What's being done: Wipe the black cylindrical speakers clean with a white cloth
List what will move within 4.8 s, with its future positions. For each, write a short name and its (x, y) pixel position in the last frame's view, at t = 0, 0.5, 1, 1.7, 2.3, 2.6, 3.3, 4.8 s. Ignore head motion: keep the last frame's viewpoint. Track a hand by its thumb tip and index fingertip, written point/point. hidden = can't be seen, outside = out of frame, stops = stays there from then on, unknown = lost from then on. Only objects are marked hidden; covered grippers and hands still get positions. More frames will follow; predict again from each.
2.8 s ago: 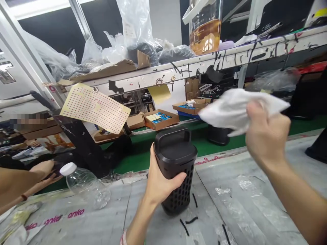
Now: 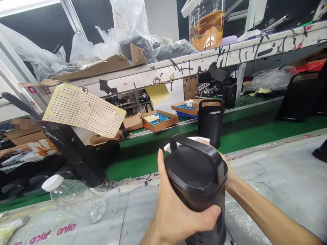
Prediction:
white cloth: (197, 142) (239, 159) (170, 164) (206, 145) (186, 159) (185, 161) (182, 162) (181, 162)
black cylindrical speaker with handle: (198, 191) (176, 184) (174, 195) (176, 187) (174, 186) (173, 187) stops
left hand: (214, 206)/(157, 153) (190, 182)/(142, 149) (188, 179)/(142, 151) (187, 186)/(153, 147) (177, 196)/(164, 169) (171, 198)/(164, 178) (170, 199)/(161, 180) (168, 206)/(160, 177)
right hand: (194, 142)/(191, 148) (260, 135)/(219, 146) (175, 186)/(157, 166) (198, 133)/(197, 151) (197, 163)/(175, 155) (195, 163)/(174, 155) (193, 165)/(170, 157) (194, 163)/(174, 155)

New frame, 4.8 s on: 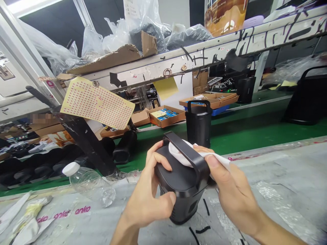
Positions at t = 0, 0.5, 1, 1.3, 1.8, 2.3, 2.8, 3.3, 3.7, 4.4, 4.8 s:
white cloth: (194, 155) (194, 172) (197, 184) (239, 187) (212, 176) (211, 182) stops
black cylindrical speaker with handle: (183, 180) (172, 178) (186, 172) (185, 175) (182, 177) (182, 180) stops
left hand: (179, 197)/(171, 169) (188, 202)/(172, 153) (196, 197)/(177, 155) (197, 192)/(174, 155) (177, 187)/(179, 160) (176, 195)/(179, 163) (175, 195)/(178, 167) (181, 197)/(173, 157) (180, 195)/(172, 153) (182, 195)/(168, 150) (183, 194)/(166, 149)
right hand: (209, 157)/(186, 148) (200, 214)/(178, 187) (184, 223)/(171, 186) (212, 168)/(190, 148) (202, 159)/(186, 146) (204, 165)/(187, 148) stops

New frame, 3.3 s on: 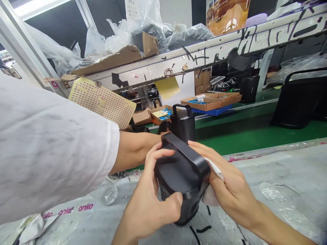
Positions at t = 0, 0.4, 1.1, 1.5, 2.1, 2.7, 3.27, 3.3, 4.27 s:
white cloth: (212, 181) (211, 181) (212, 181) (211, 181) (211, 180) (213, 174) (213, 174) (212, 174) (208, 176)
left hand: (180, 195)/(173, 156) (180, 194)/(172, 153) (182, 194)/(168, 150) (183, 193)/(167, 148) (182, 195)/(166, 147) (181, 188)/(165, 146) (179, 186)/(169, 153) (180, 185)/(171, 154) (179, 185)/(159, 164)
right hand: (204, 166)/(187, 150) (204, 165)/(187, 149) (203, 165)/(188, 149) (204, 165)/(187, 148) (204, 164)/(186, 147) (203, 165)/(187, 148) (203, 163)/(188, 148) (203, 163)/(188, 147) (197, 169)/(183, 156)

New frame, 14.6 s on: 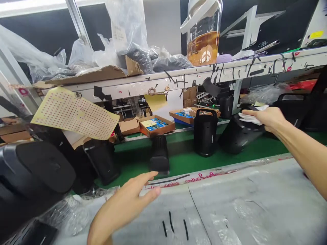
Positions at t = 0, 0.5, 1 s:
left hand: (158, 188)/(157, 175) (161, 174)/(170, 154) outside

